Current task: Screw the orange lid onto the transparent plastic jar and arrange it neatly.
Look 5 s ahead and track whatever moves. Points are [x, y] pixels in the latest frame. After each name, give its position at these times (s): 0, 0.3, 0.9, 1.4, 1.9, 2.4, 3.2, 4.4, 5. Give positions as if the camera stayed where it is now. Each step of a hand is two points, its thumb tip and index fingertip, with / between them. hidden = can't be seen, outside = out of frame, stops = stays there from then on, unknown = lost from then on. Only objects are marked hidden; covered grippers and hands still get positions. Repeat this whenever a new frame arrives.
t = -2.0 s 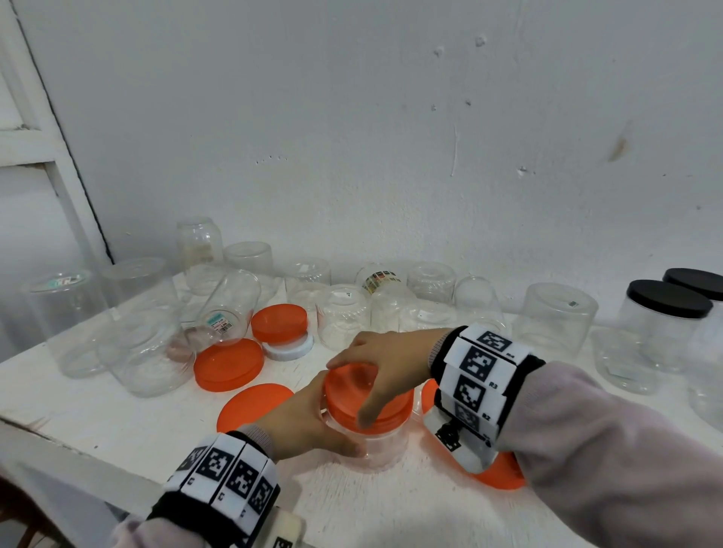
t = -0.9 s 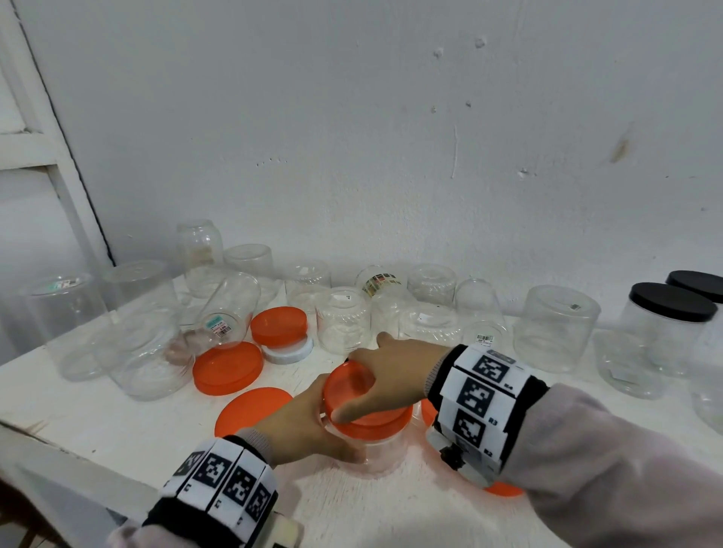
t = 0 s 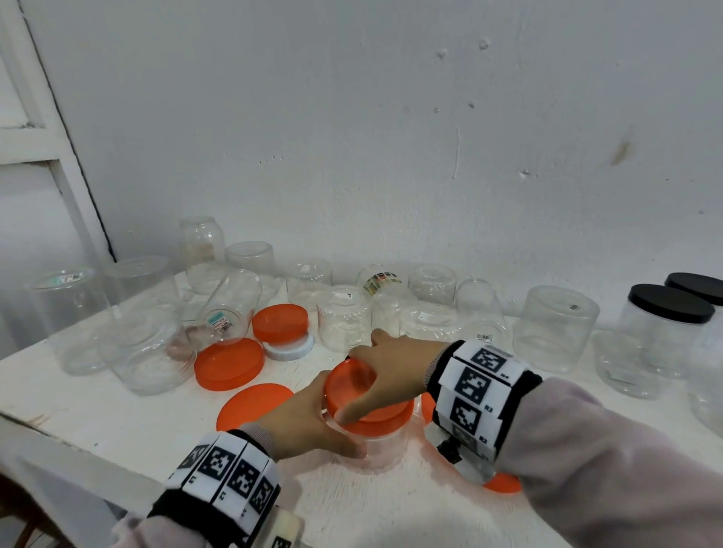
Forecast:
clear plastic jar: [373, 450] [372, 448] [372, 449] [371, 450] [372, 452] [373, 450] [373, 442] [445, 342] [440, 345]
orange screw lid: [369, 399] [369, 398] [368, 397] [368, 398] [366, 400] [370, 400] [371, 390] [446, 312] [442, 313]
clear plastic jar: [430, 323] [430, 323] [430, 323] [430, 323] [430, 323] [430, 323] [431, 342] [551, 351] [565, 342]
left hand: [367, 454]/[357, 374] [367, 455]/[354, 373] [366, 454]/[357, 374] [367, 454]/[356, 373] [365, 455]/[357, 375] [366, 458]/[360, 375] [372, 433]/[355, 340] [455, 338]/[422, 286] [501, 422]/[466, 351]
right hand: [335, 423]/[347, 361] [356, 429]/[332, 357] [351, 427]/[345, 359] [346, 434]/[338, 359] [330, 425]/[353, 365] [340, 374]/[360, 336] [405, 337]/[432, 298] [552, 393]/[550, 303] [554, 374]/[580, 305]

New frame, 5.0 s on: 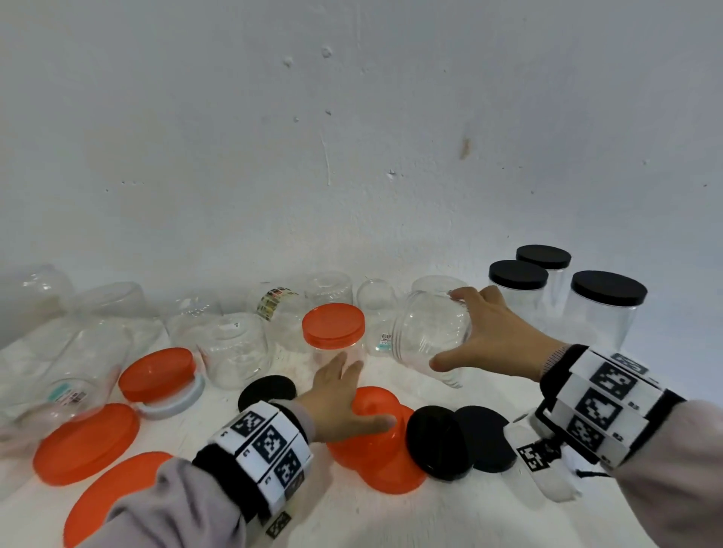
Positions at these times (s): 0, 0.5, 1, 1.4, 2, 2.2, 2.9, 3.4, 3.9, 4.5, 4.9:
clear plastic jar: [430, 334] [385, 357] [267, 450] [243, 480] [254, 488] stops
orange screw lid: [366, 420] [323, 416] [196, 395] [227, 407] [261, 422] [264, 422] [258, 425] [261, 426] stops
left hand: [393, 424]/[359, 358] [347, 435]/[314, 396] [205, 379]/[194, 396] [239, 430]/[206, 366] [274, 455]/[240, 370] [278, 459]/[242, 371] [252, 497]/[229, 407] [253, 497]/[234, 415] [256, 491]/[235, 412] stops
right hand: [428, 366]/[445, 294] [382, 382]/[406, 320] [277, 471]/[303, 395] [261, 509]/[271, 412] [270, 501]/[271, 404] [272, 495]/[275, 404] [235, 478]/[203, 391] [237, 477]/[203, 401] [204, 480]/[229, 397] [211, 478]/[229, 393] [218, 480]/[215, 400]

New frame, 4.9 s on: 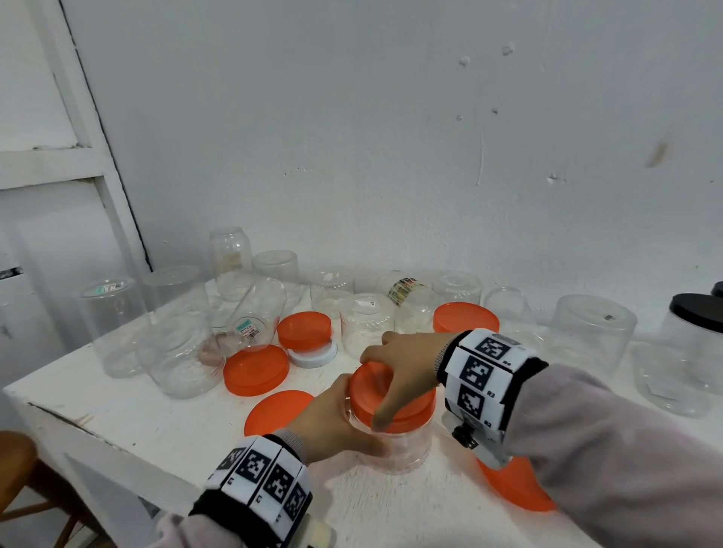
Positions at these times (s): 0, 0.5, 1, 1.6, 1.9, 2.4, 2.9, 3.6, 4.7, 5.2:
clear plastic jar: [393, 444] [393, 444] [393, 444] [393, 445] [393, 446] [393, 447] [392, 445] [390, 446] [310, 320] [360, 320]
orange screw lid: [392, 397] [392, 397] [392, 397] [392, 398] [392, 398] [390, 397] [392, 398] [389, 397] [308, 281] [364, 285]
clear plastic jar: [368, 322] [368, 322] [368, 322] [368, 322] [368, 322] [368, 322] [368, 322] [368, 322] [375, 330] [399, 334]
left hand: [390, 450]/[371, 378] [391, 452]/[371, 379] [390, 451]/[370, 377] [391, 451]/[370, 378] [391, 449]/[374, 377] [393, 452]/[375, 377] [393, 452]/[375, 378] [394, 453]/[378, 379] [321, 318]/[298, 291] [369, 320]/[343, 283]
right hand: [366, 429]/[360, 362] [367, 429]/[353, 365] [375, 430]/[349, 366] [377, 433]/[349, 365] [369, 432]/[352, 364] [348, 416]/[372, 365] [367, 431]/[361, 362] [354, 424]/[374, 366] [354, 327]/[383, 287] [389, 359]/[416, 299]

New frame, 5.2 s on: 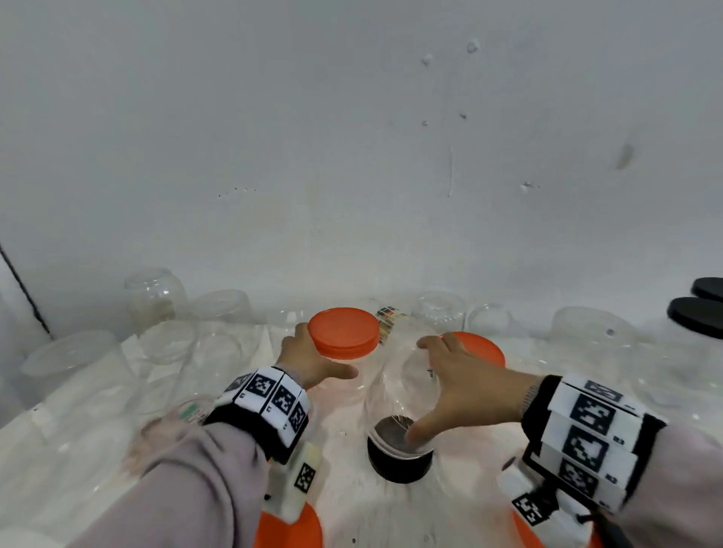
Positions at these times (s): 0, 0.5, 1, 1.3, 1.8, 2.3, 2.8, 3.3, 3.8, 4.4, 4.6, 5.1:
clear plastic jar: [345, 375] [352, 389] [357, 401] stops
orange screw lid: [343, 331] [345, 353] [349, 359] stops
clear plastic jar: [403, 395] [457, 431] [436, 458] [432, 511] outside outside outside outside stops
orange screw lid: [289, 529] [289, 529] outside outside [383, 514] [448, 531] [418, 528] [423, 534] [426, 537] [426, 535] [425, 533] [429, 540]
left hand: [356, 373]/[313, 327] [351, 392]/[312, 351] outside/[303, 460] outside/[278, 473] [423, 512]/[337, 419] outside/[397, 421] outside/[356, 435] outside/[384, 473] outside/[382, 474] stops
right hand: [401, 439]/[412, 343] [458, 470]/[450, 364] [436, 491]/[444, 400] outside/[429, 433] outside/[423, 462] outside/[421, 469] outside/[381, 421] outside/[353, 450] outside/[354, 454] outside/[354, 455] outside/[364, 451] outside/[349, 459]

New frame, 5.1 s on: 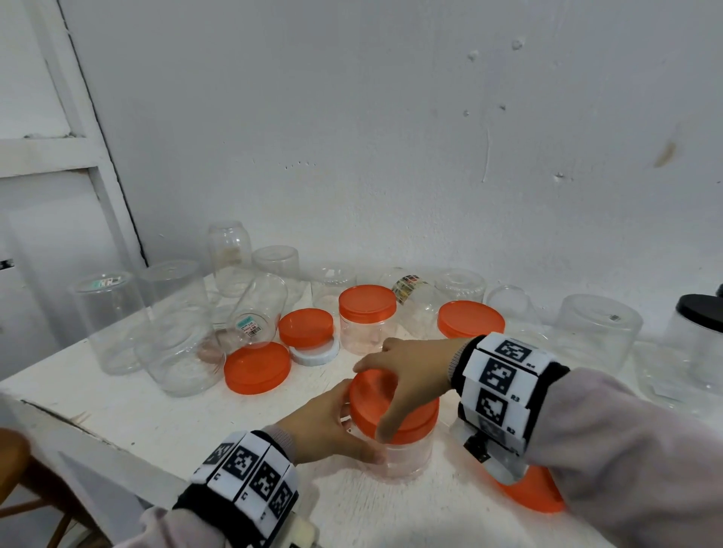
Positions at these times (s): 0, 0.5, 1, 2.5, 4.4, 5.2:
clear plastic jar: [394, 453] [393, 453] [393, 453] [393, 454] hidden [491, 278]
orange screw lid: [393, 404] [393, 406] [392, 405] [393, 405] hidden [488, 236]
tall clear jar with sticker: [516, 313] [516, 313] [516, 313] [516, 313] [513, 323] [568, 349]
right hand: [367, 437]/[352, 365] [369, 438]/[352, 366] [376, 439]/[355, 364] [375, 439]/[361, 362] [504, 318]/[523, 308] [532, 328]/[564, 320]

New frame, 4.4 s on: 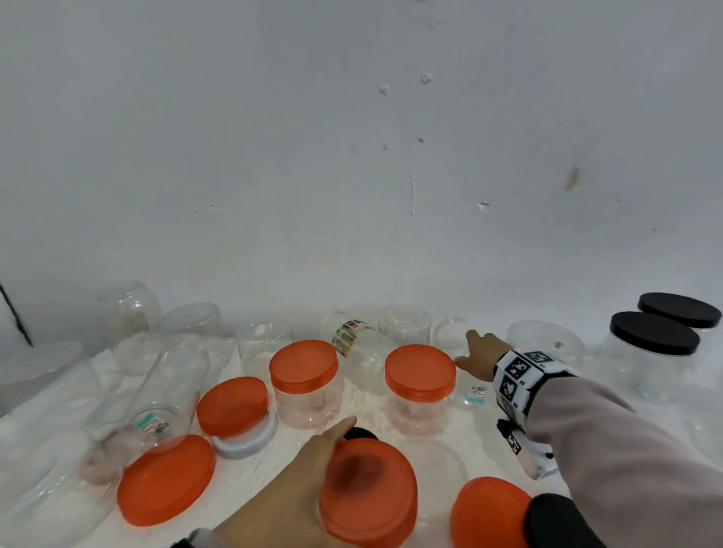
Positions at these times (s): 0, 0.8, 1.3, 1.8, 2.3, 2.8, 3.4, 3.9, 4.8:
clear plastic jar: hidden [435, 327] [481, 349] [486, 380] [480, 388] stops
orange screw lid: hidden [426, 282] [486, 311] [490, 345] [477, 351] stops
tall clear jar with sticker: [463, 362] [527, 388] [626, 437] [674, 458] outside [712, 497] [492, 539] [389, 543] outside
black screw lid: [559, 523] [559, 523] [559, 523] [559, 523] [559, 523] [568, 527] [344, 371] [341, 395] [372, 443]
right hand: [454, 358]/[470, 342] [485, 373]/[513, 356] [623, 425]/[637, 418] [673, 439]/[671, 455] outside/[696, 486] [683, 457]/[648, 459] [459, 545]/[445, 451] outside/[378, 437] outside/[381, 423]

